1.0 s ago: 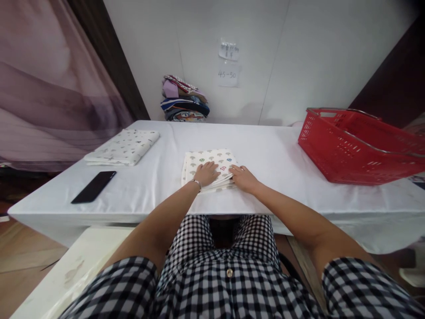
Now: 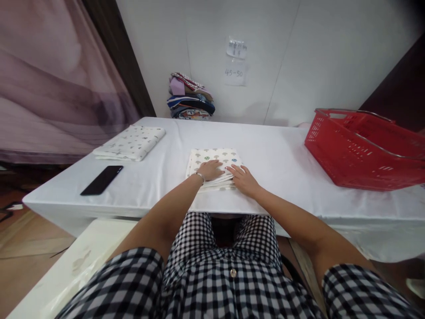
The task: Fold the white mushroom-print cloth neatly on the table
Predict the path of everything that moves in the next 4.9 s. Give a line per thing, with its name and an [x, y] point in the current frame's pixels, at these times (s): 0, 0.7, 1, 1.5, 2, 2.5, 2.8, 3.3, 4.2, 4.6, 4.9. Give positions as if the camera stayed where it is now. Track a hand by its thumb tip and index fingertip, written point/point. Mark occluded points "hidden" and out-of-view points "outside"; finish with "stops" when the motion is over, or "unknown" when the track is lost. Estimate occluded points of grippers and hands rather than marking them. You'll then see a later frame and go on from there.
left hand: [225, 172]/[222, 164] [223, 171]/[223, 165] [224, 172]/[223, 165] [220, 172]/[221, 168] [215, 183]/[214, 182] [215, 182]/[214, 181] [215, 183]/[215, 181] [202, 187]/[209, 181] [199, 185]/[206, 180] [202, 188]/[207, 182] [207, 190]/[210, 180]
right hand: [235, 180]/[233, 182] [227, 181]/[225, 183] [228, 183]/[226, 185] [225, 183]/[225, 183] [226, 185]/[224, 184] [222, 186]/[222, 188] [223, 186]/[222, 190] [215, 185]/[215, 188] [205, 189]/[205, 192] [225, 191]/[217, 187] [252, 188]/[248, 179]

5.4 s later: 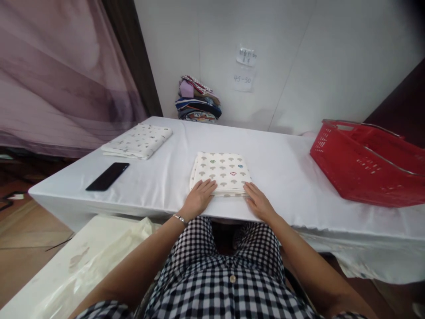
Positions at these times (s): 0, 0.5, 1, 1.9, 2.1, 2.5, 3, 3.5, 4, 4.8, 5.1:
folded white mushroom-print cloth: [220, 173] [222, 175] [227, 177] [231, 175] [230, 174] [231, 174] [231, 174] [229, 174] [228, 173] stops
left hand: [212, 195]/[218, 186] [194, 181]/[194, 177] [207, 188]/[206, 187] [205, 184]/[205, 185] [204, 173]/[204, 178] [204, 165]/[201, 169] [201, 165]/[198, 168] [200, 165]/[196, 164] [216, 180]/[218, 174] [227, 197]/[231, 187] [214, 188]/[219, 180]
right hand: [248, 198]/[243, 186] [247, 182]/[250, 177] [248, 173]/[244, 169] [215, 188]/[211, 189] [215, 191]/[211, 191] [212, 195]/[209, 194] [213, 202]/[209, 204] [212, 206]/[211, 208] [216, 214]/[212, 214] [255, 172]/[256, 172] [253, 178]/[255, 174]

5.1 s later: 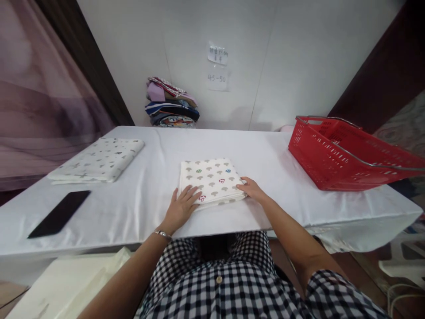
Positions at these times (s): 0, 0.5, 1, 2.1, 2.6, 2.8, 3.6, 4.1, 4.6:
left hand: [196, 204]/[202, 194] [198, 206]/[201, 198] [204, 201]/[206, 198] [205, 199]/[208, 196] [190, 203]/[200, 197] [188, 205]/[200, 198] [200, 204]/[204, 198] [199, 202]/[203, 197] [201, 206]/[204, 206]
right hand: [237, 186]/[239, 179] [239, 193]/[235, 189] [241, 193]/[236, 193] [232, 196]/[228, 195] [233, 197]/[228, 196] [230, 198]/[226, 196] [224, 198]/[221, 198] stops

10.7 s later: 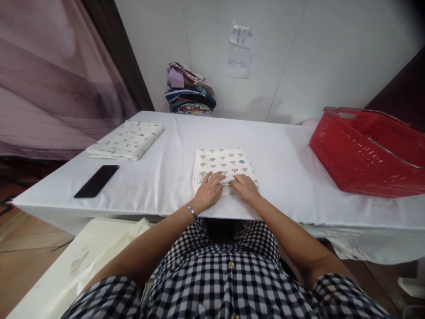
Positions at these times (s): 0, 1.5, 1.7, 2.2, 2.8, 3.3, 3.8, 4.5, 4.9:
right hand: [233, 185]/[230, 185] [241, 188]/[237, 190] [240, 188]/[236, 190] [240, 188]/[236, 189] [239, 188]/[235, 189] stops

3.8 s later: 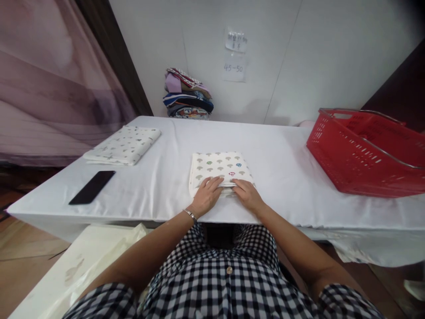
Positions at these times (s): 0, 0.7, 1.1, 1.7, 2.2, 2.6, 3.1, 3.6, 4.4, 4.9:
folded white mushroom-print cloth: [220, 174] [221, 174] [220, 174] [220, 175] [220, 174] [219, 175] [220, 176] [231, 178] [236, 174] [240, 174]
left hand: [220, 191]/[223, 190] [220, 191]/[223, 190] [222, 190]/[224, 190] [220, 193]/[224, 191] [218, 195]/[224, 190] [199, 199]/[207, 191] [198, 178]/[197, 172] [202, 177]/[203, 171] [216, 196]/[219, 192] [216, 183]/[216, 179]
right hand: [235, 191]/[231, 190] [233, 190]/[229, 190] [233, 191]/[230, 189] [236, 192]/[229, 187] [228, 197]/[220, 185] [240, 198]/[237, 187] [246, 181]/[249, 173] [226, 179]/[224, 170] [267, 193]/[254, 187] [228, 191]/[226, 181]

